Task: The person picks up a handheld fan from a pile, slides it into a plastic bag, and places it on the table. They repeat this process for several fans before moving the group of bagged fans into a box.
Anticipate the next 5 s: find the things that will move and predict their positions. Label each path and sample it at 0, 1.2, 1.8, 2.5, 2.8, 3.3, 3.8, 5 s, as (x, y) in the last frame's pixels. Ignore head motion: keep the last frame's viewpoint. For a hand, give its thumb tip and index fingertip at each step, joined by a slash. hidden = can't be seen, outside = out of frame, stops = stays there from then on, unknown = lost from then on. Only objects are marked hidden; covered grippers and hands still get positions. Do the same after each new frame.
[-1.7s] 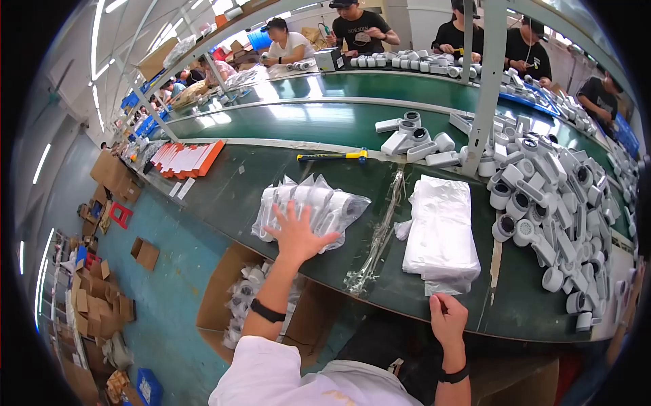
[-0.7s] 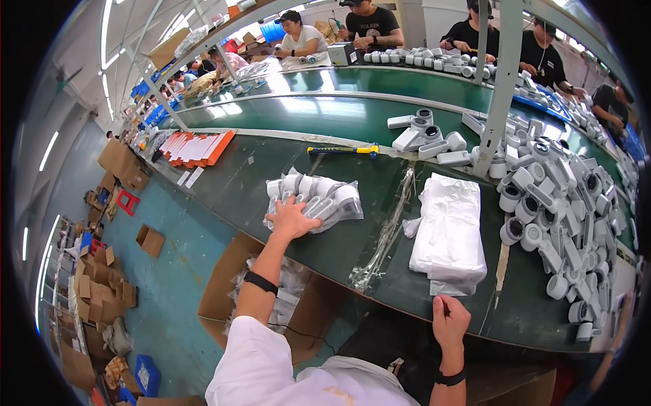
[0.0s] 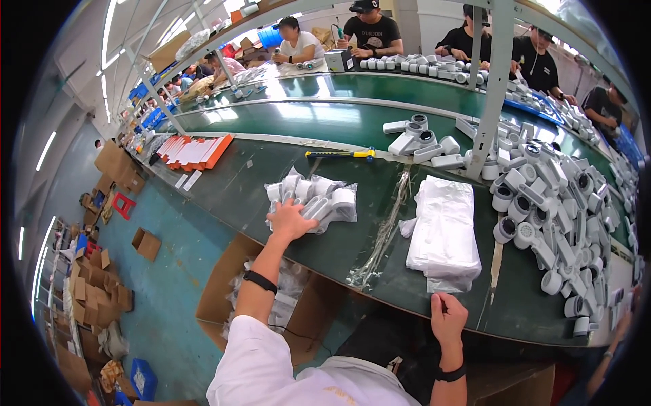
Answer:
bunch of bagged white fans: (311, 200) (231, 304) (244, 316) hidden hidden hidden hidden hidden
white handheld fan: hidden hidden hidden (533, 243) (531, 242) (535, 237) (513, 286) (500, 298)
clear plastic bag: hidden hidden hidden hidden hidden (449, 271) (456, 264) (458, 260)
left hand: (315, 225)/(303, 211) (251, 312)/(236, 314) (211, 273)/(207, 274) (366, 252)/(365, 242) (390, 265)/(390, 254) (442, 300)/(440, 293) (451, 269)/(450, 268) (456, 236)/(456, 238)

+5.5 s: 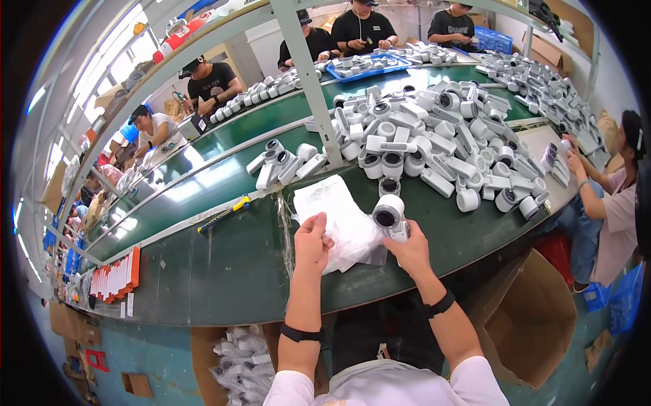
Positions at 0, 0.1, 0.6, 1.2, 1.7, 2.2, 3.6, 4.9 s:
white handheld fan: (392, 218) (402, 218) (388, 260) (383, 263) (375, 257) (380, 232) (222, 267) (221, 269)
clear plastic bag: (354, 240) (366, 244) (372, 235) (368, 240) (367, 241) (377, 224) (222, 265) (221, 270)
left hand: (325, 214)/(328, 215) (335, 218)/(337, 218) (364, 233)/(368, 225) (353, 243)/(362, 233) (348, 249)/(359, 239) (381, 285)/(385, 267) (220, 281)/(208, 278) (391, 276)/(385, 268)
right hand: (387, 239)/(402, 223) (397, 237)/(412, 223) (395, 265)/(395, 231) (384, 265)/(379, 239) (374, 260)/(371, 232) (379, 237)/(383, 222) (377, 273)/(376, 266) (432, 174)/(430, 162)

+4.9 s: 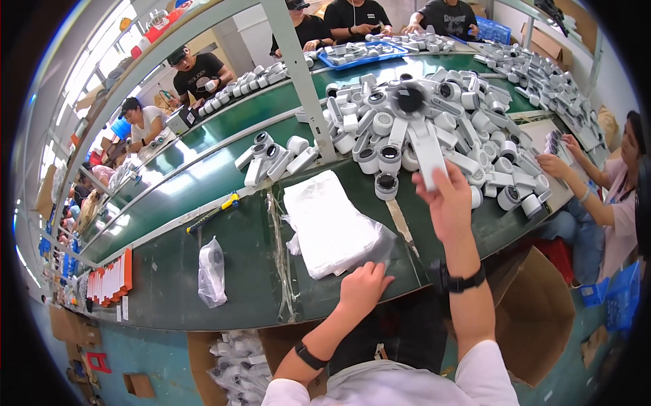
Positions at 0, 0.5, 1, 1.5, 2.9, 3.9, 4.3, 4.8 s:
white handheld fan: (420, 132) (433, 238) (402, 218) (403, 261) (366, 234) (217, 268) (224, 272) (224, 272)
clear plastic bag: (372, 244) (372, 240) (353, 242) (357, 239) (366, 243) (219, 270) stops
left hand: (388, 278)/(381, 269) (366, 254)/(367, 253) (336, 244)/(337, 238) (346, 237)/(351, 234) (348, 267)/(333, 247) (237, 288)/(223, 287) (225, 293)/(220, 291) (225, 288)/(222, 285)
right hand: (434, 173)/(432, 158) (416, 274)/(417, 240) (375, 240)/(387, 226) (408, 268)/(403, 250) (375, 247)/(375, 228) (364, 278)/(363, 274) (368, 276)/(368, 274) (369, 277)/(370, 275)

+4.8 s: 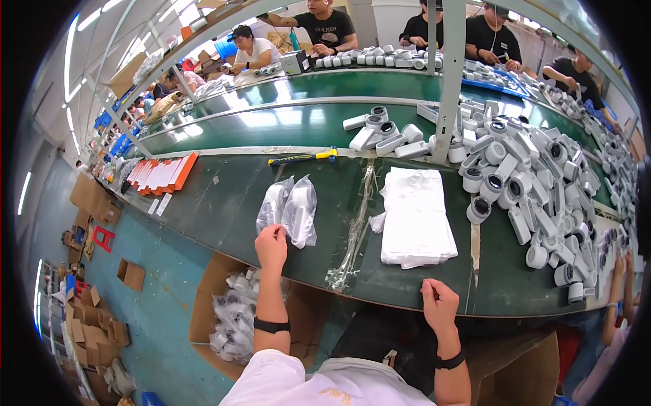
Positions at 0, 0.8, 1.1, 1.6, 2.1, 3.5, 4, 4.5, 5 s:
white handheld fan: hidden hidden hidden hidden (506, 161) (476, 276) (478, 249) (490, 263) (452, 290)
clear plastic bag: hidden hidden hidden hidden hidden (429, 233) (440, 240) (436, 251) (446, 253)
left hand: (283, 231)/(281, 227) (262, 238)/(257, 232) (271, 239)/(262, 227) (346, 261)/(346, 248) (409, 260)/(413, 250) (420, 234)/(418, 230) (432, 251)/(434, 248) (428, 245)/(430, 244) (439, 248)/(445, 248)
right hand: (426, 283)/(426, 282) (423, 284)/(424, 282) (475, 259)/(481, 249) (508, 186)/(503, 167) (506, 181)/(502, 167) (445, 289)/(453, 275) (443, 259)/(456, 249) (459, 274)/(471, 264) (445, 302)/(454, 261)

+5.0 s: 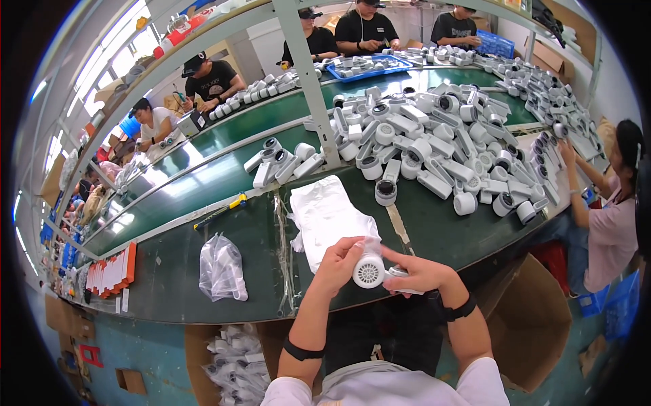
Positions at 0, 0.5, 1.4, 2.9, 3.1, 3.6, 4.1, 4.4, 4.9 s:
white handheld fan: (380, 273) (371, 253) (332, 243) (202, 276) stops
white handheld fan: (388, 185) (388, 185) (388, 185) (388, 185) (385, 186) (379, 193) (389, 227) (382, 212) (392, 235)
clear plastic bag: (361, 244) (361, 239) (336, 246) (202, 276) stops
stack of plastic bags: (330, 215) (330, 215) (330, 215) (330, 215) (330, 215) (330, 215) (329, 224) (330, 223) (337, 227)
left hand: (358, 242)/(365, 239) (358, 248)/(359, 239) (344, 269)/(343, 254) (351, 267)/(348, 256) (352, 264)/(348, 256) (346, 252)/(339, 247) (312, 226)/(304, 212) (303, 206)/(292, 193) (312, 197)/(311, 194)
right hand: (386, 285)/(380, 246) (368, 264)/(381, 237) (369, 256)/(369, 247) (407, 183)/(397, 171) (400, 178)/(388, 169) (391, 196)/(389, 180) (380, 245)/(391, 232) (372, 234)/(388, 221) (374, 254)/(393, 241)

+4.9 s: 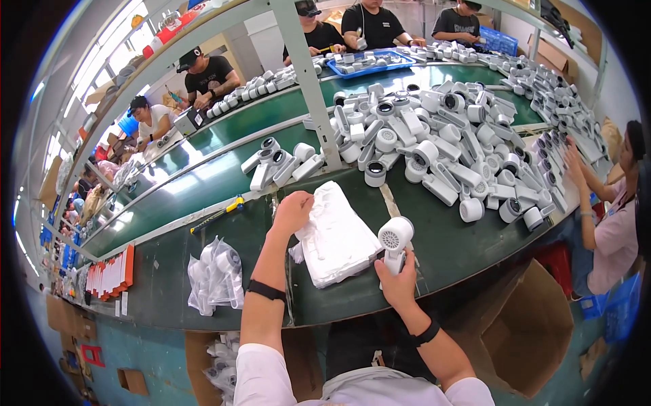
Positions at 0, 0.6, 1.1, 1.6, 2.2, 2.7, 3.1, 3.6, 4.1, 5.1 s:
white handheld fan: (395, 245) (371, 225) (377, 227) (409, 241) (409, 248) (387, 297) (374, 274) (380, 255) (358, 258) (177, 298)
clear plastic bag: hidden hidden hidden (340, 239) (361, 249) (360, 254) (352, 258) (377, 251) (363, 254) (174, 298)
left hand: (311, 201)/(309, 198) (329, 224)/(327, 221) (324, 215)/(322, 211) (349, 263)/(345, 261) (357, 260)/(358, 251) (352, 260)/(356, 256) (338, 266)/(342, 263) (382, 307)/(383, 301) (352, 280)/(353, 264) (177, 307)/(178, 314)
right hand: (375, 262)/(395, 248) (354, 249)/(385, 226) (364, 252)/(388, 227) (392, 255)/(406, 243) (390, 264)/(404, 251) (394, 306)/(392, 259) (378, 285)/(374, 258) (382, 260)/(389, 241) (381, 258)/(379, 250) (366, 285)/(365, 285)

